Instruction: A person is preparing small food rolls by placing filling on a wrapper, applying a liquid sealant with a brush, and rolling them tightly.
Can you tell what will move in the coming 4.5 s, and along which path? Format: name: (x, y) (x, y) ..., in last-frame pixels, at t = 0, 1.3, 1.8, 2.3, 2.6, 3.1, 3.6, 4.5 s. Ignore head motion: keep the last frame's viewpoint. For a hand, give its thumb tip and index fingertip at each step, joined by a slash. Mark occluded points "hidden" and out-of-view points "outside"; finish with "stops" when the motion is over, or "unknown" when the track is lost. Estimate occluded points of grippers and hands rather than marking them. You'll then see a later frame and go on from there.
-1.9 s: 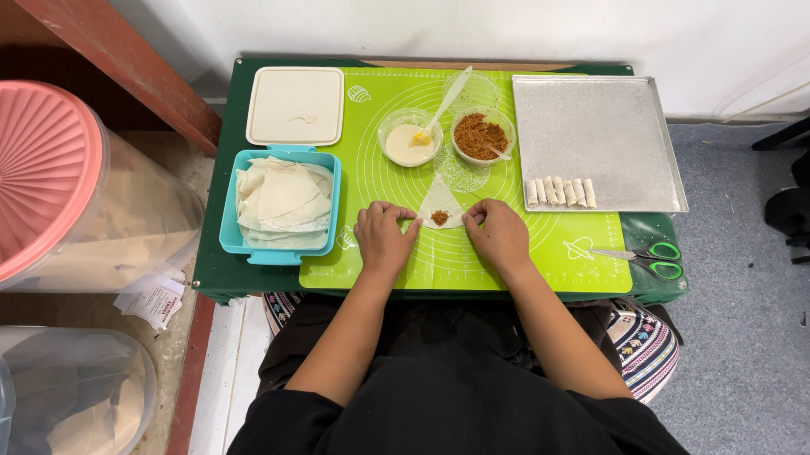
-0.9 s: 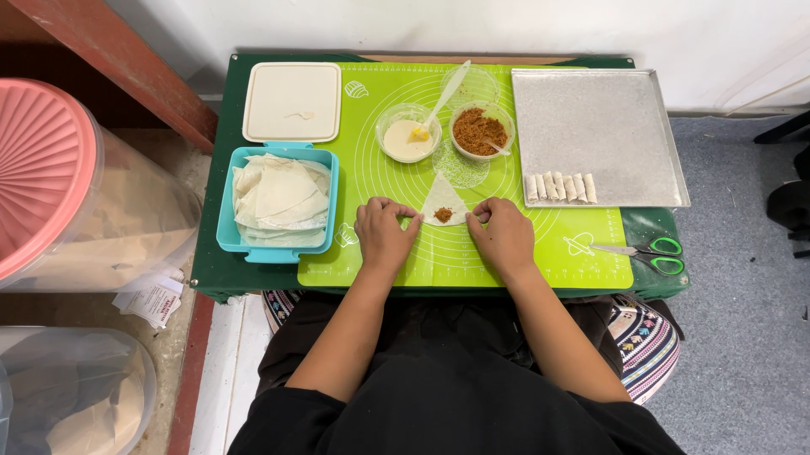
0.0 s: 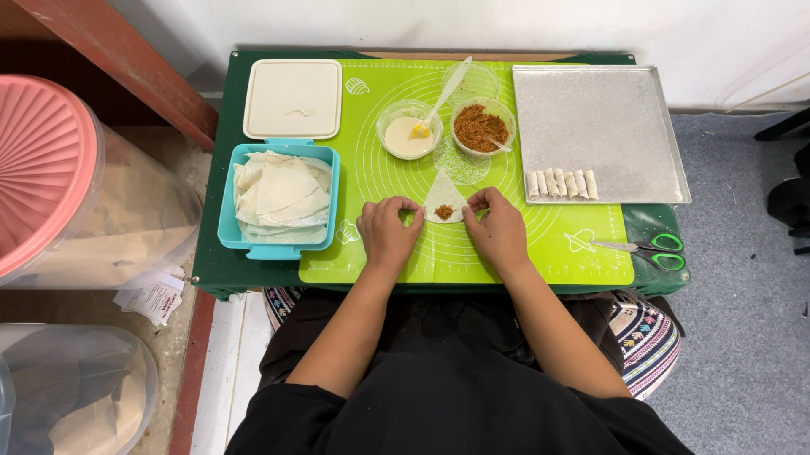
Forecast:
right hand: (465, 211)/(471, 204) (469, 219)/(465, 208) (468, 213)/(469, 210) (471, 218)/(468, 211) (471, 216)/(472, 201) (461, 218)/(462, 206) (455, 218)/(453, 207) (454, 220)/(444, 215)

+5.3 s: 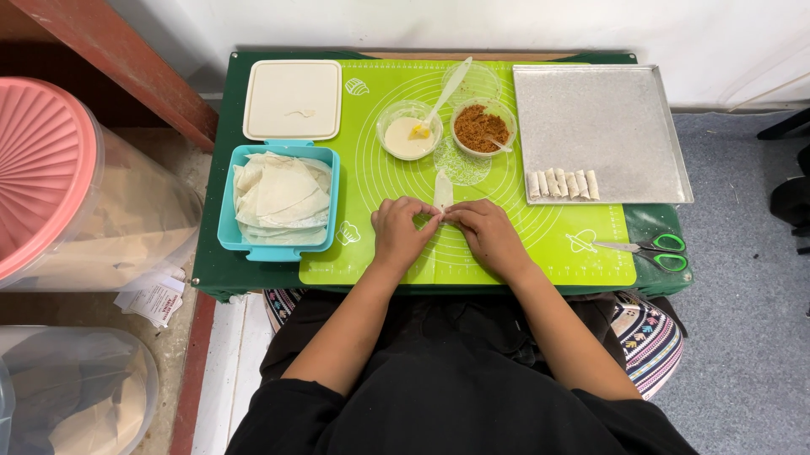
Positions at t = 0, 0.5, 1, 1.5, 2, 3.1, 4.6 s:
right hand: (457, 221)/(447, 220) (460, 219)/(450, 217) (461, 221)/(449, 219) (462, 221)/(448, 220) (462, 216)/(452, 215) (455, 208)/(443, 199) (452, 220)/(454, 217)

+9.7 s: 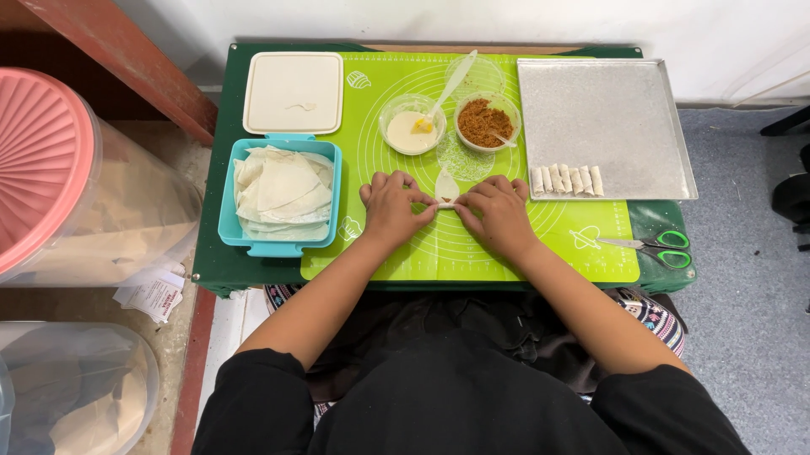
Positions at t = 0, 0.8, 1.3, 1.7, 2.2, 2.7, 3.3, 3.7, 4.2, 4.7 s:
left hand: (433, 208)/(428, 207) (435, 203)/(430, 198) (437, 211)/(434, 204) (436, 207)/(436, 203) (434, 198)/(432, 196) (436, 196)/(432, 190) stops
right hand: (456, 207)/(459, 205) (458, 201)/(464, 201) (453, 208)/(456, 203) (452, 204)/(455, 202) (455, 195)/(458, 194) (453, 192)/(455, 187) stops

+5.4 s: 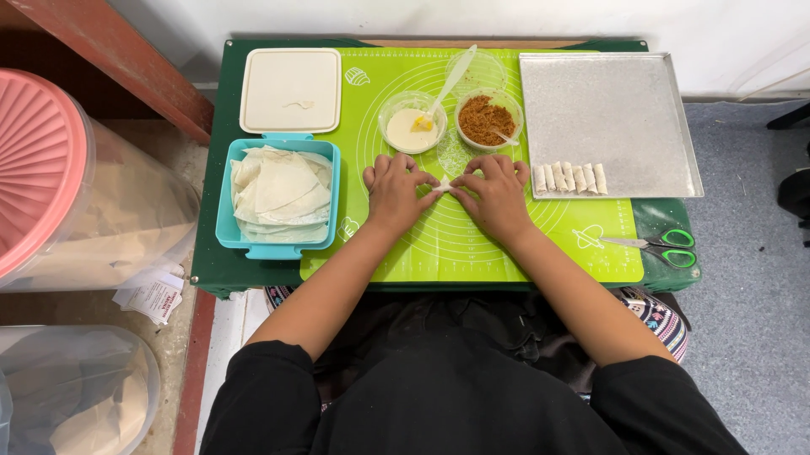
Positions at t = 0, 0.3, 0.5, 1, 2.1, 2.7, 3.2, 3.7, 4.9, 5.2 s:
white wrapper with brown filling: (444, 186) (446, 186) (445, 186) (446, 185) (443, 182) (453, 182) (452, 188) (451, 180) (505, 173) (590, 167)
left hand: (435, 194)/(432, 187) (438, 193)/(433, 189) (438, 191)/(434, 187) (436, 190)/(434, 185) (434, 188)/(433, 183) (444, 181)/(437, 179) (451, 190)/(451, 175) (449, 182)/(442, 171) (447, 182)/(446, 183) (454, 196)/(449, 187)
right hand: (452, 190)/(457, 187) (454, 189)/(458, 187) (455, 185)/(459, 185) (457, 182)/(461, 181) (452, 184)/(457, 181) (458, 182)/(460, 184) (460, 185)/(456, 187) (456, 190)/(456, 174) (513, 175)/(519, 167) (596, 172)/(605, 169)

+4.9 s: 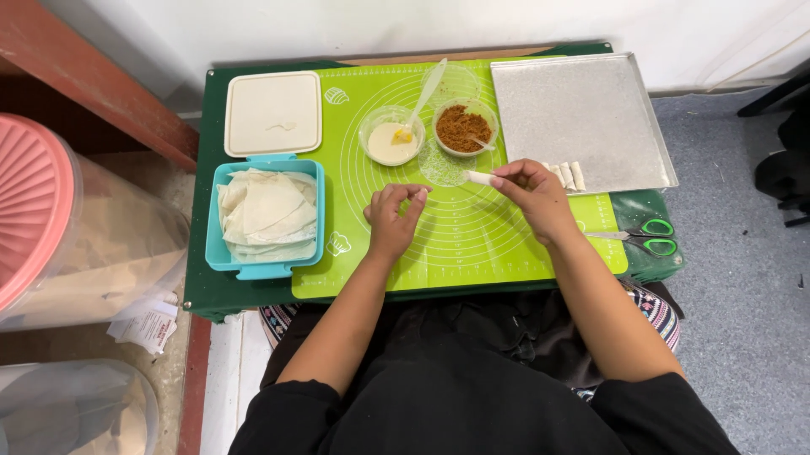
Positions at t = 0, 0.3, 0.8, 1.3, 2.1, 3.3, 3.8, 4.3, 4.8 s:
white wrapper with brown filling: (481, 178) (562, 166) (601, 170) (592, 182) stops
plain white triangular wrapper: (271, 209) (271, 209) (271, 209) (271, 209) (271, 209) (271, 209) (257, 197) (285, 174) (371, 218)
left hand: (426, 191)/(427, 192) (436, 204)/(431, 196) (439, 207)/(433, 203) (439, 208)/(432, 204) (439, 208)/(433, 204) (252, 221)/(240, 203) (267, 228)/(234, 204) (211, 215)/(197, 204) (363, 209)/(374, 206)
right hand: (489, 180)/(495, 172) (569, 171)/(577, 167) (606, 176)/(614, 179) (606, 182)/(611, 179) (605, 184)/(613, 179) (310, 213)/(308, 207) (278, 209)/(271, 199) (283, 165)/(281, 156) (393, 226)/(386, 230)

